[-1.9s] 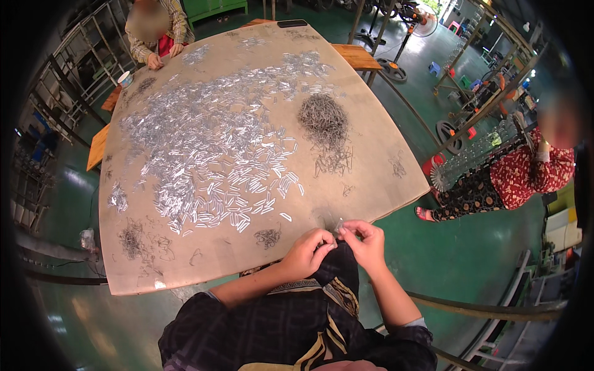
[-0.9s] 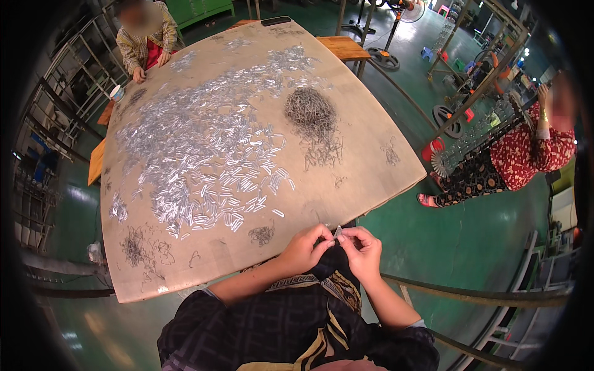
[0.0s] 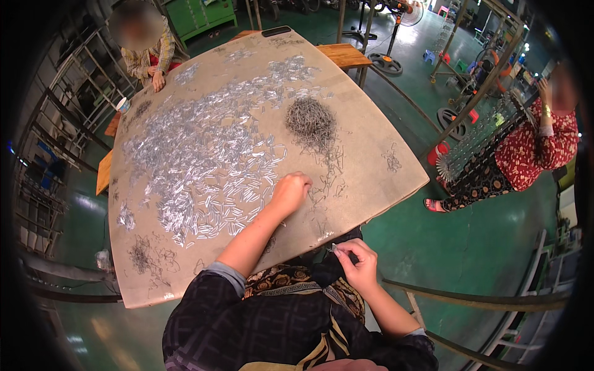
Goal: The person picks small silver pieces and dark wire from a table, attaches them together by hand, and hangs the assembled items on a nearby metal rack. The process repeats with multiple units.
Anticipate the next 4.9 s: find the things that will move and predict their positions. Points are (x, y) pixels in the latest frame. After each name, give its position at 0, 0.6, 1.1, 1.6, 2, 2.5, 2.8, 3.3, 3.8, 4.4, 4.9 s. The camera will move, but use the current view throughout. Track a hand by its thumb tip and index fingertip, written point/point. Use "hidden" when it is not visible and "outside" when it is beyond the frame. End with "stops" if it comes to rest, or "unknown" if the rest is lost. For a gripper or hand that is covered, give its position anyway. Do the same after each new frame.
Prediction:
chain of silver pieces and wire hooks: (332, 249) (331, 251) (323, 249) (320, 253) (305, 254) (307, 253) (317, 248) (326, 245) (332, 245) stops
small silver metal piece: (278, 223) (278, 223) (278, 223) (278, 223) (278, 223) (288, 222) (316, 224) (325, 239) (333, 244) stops
dark wire hook: hidden (320, 190) (313, 235) (318, 250) (305, 251) (307, 251) (318, 243) hidden hidden hidden hidden
dark wire hook: hidden hidden hidden hidden hidden hidden hidden hidden hidden (324, 201) (324, 224)
left hand: (310, 189)/(309, 188) (314, 194)/(313, 193) (310, 231)/(310, 228) (315, 252)/(313, 248) (300, 254)/(299, 251) (303, 254)/(303, 251) (312, 250)/(310, 246) (321, 252)/(320, 247) (319, 218)/(316, 212) (316, 208)/(314, 205) (322, 219)/(321, 214)
right hand: (337, 251)/(338, 248) (336, 254)/(337, 250) (328, 251)/(329, 248) (323, 253)/(323, 250) (295, 233)/(296, 228) (287, 225)/(288, 221) (316, 227)/(317, 225) (328, 244)/(330, 240) (335, 246)/(337, 242) stops

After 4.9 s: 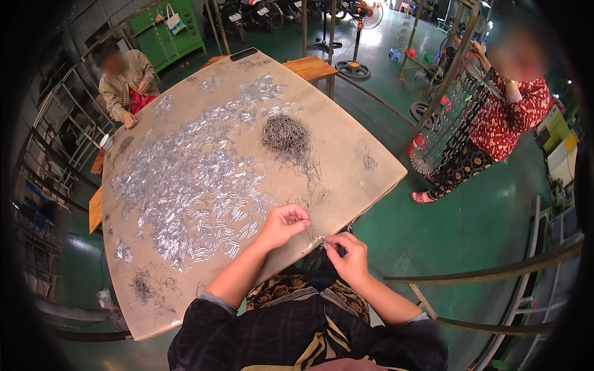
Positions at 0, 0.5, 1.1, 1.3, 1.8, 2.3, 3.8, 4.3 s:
chain of silver pieces and wire hooks: (323, 244) (324, 245) (336, 246) (350, 242) (430, 214) (489, 242) (528, 340) (523, 346)
dark wire hook: (310, 229) (323, 240) (341, 233) (370, 222) (497, 171) (578, 199) hidden hidden
left hand: (308, 224)/(306, 220) (320, 240)/(319, 237) (335, 237)/(331, 234) (314, 261)/(312, 265) (182, 356)/(231, 336) outside/(260, 360) (415, 323)/(389, 303) (422, 316)/(390, 300)
right hand: (326, 246)/(328, 240) (329, 245)/(330, 239) (344, 237)/(347, 234) (371, 225)/(375, 225) (495, 174)/(497, 176) (577, 199)/(576, 199) unknown

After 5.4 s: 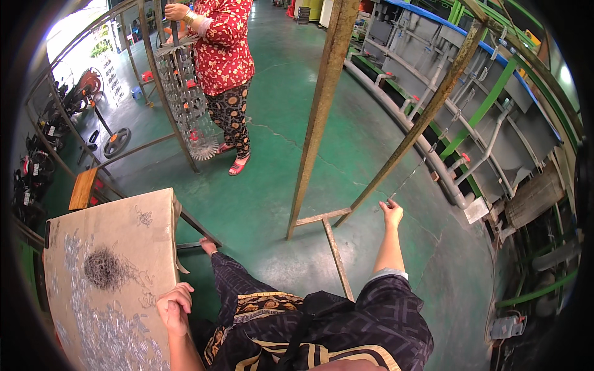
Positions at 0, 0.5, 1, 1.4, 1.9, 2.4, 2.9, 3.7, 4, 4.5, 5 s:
small silver metal piece: hidden hidden hidden hidden hidden hidden (144, 318) (148, 316) (163, 303) (174, 309) (175, 312)
left hand: (170, 302)/(188, 311) (168, 304)/(187, 313) (168, 304)/(187, 313) (170, 303)/(190, 314) (220, 293)/(219, 299) (209, 288)/(205, 282) (200, 319)/(195, 317) (197, 320)/(192, 319) (194, 316)/(191, 314) stops
right hand: (379, 203)/(388, 200) (379, 199)/(383, 201) (377, 201)/(380, 204) (373, 188)/(374, 192) (307, 213)/(307, 211) (223, 290)/(217, 289) (191, 302)/(183, 299) (158, 313)/(153, 311) (175, 300)/(174, 298) (187, 304)/(185, 302) (187, 306)/(185, 303)

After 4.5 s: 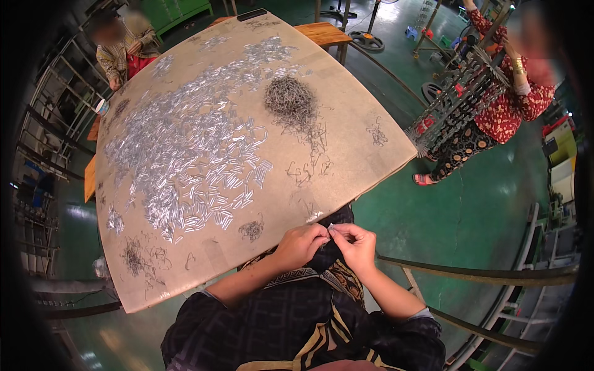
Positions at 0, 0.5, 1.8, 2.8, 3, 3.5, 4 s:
small silver metal piece: (330, 228) (327, 230) (315, 236) (313, 234) (312, 232) (311, 235) (306, 238)
small silver metal piece: hidden hidden (252, 163) (288, 198) stops
left hand: (325, 239)/(324, 234) (322, 239)/(322, 234) (273, 182)/(276, 168) (289, 194)/(288, 195) (301, 221)/(301, 218) (306, 234)/(308, 232) (302, 239)/(302, 236)
right hand: (333, 231)/(332, 227) (331, 232)/(331, 227) (322, 238)/(323, 235) (317, 237)/(318, 233) (318, 235)/(318, 230) (316, 239)/(316, 234) (295, 206)/(297, 198)

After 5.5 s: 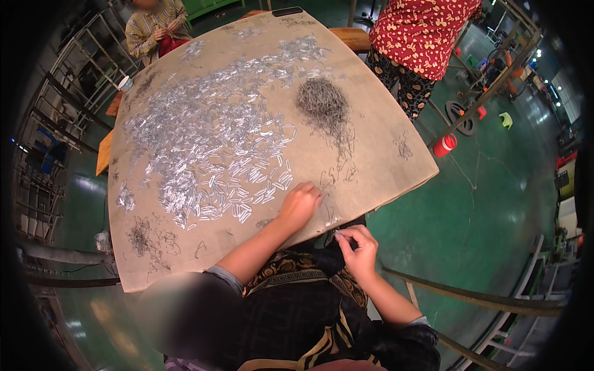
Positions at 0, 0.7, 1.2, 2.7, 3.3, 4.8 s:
small silver metal piece: (297, 192) (297, 192) (297, 192) (297, 190) (330, 224) (341, 238)
left hand: (320, 199)/(318, 196) (315, 198)/(316, 199) (323, 234)/(322, 230) (322, 250)/(322, 246) (325, 246)/(324, 240) (302, 206)/(301, 204)
right hand: (338, 235)/(341, 232) (335, 238)/(337, 234) (330, 239)/(331, 234) (296, 197)/(302, 187) (333, 227)/(333, 219) (344, 243)/(343, 237)

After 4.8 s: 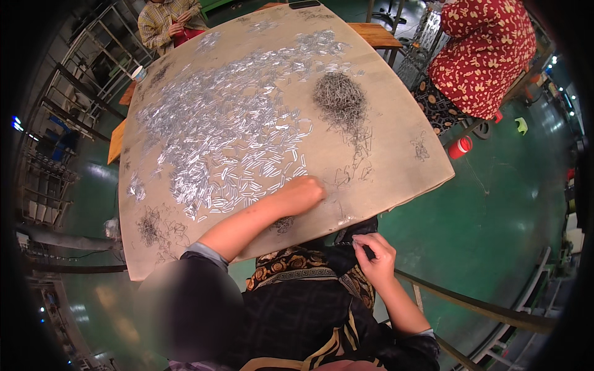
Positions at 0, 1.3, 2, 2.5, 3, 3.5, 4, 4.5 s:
small silver metal piece: (354, 239) (334, 246) (338, 245) (340, 245) (342, 247) (337, 245) stops
left hand: (316, 203)/(315, 201) (299, 184)/(290, 158) (319, 174)/(316, 149) (336, 184)/(342, 176) (327, 184)/(329, 181) (280, 212)/(283, 210) (305, 210)/(303, 208) (321, 190)/(320, 188)
right hand: (356, 243)/(356, 237) (341, 249)/(340, 244) (341, 250)/(340, 242) (343, 250)/(343, 242) (344, 251)/(343, 243) (339, 250)/(338, 243) stops

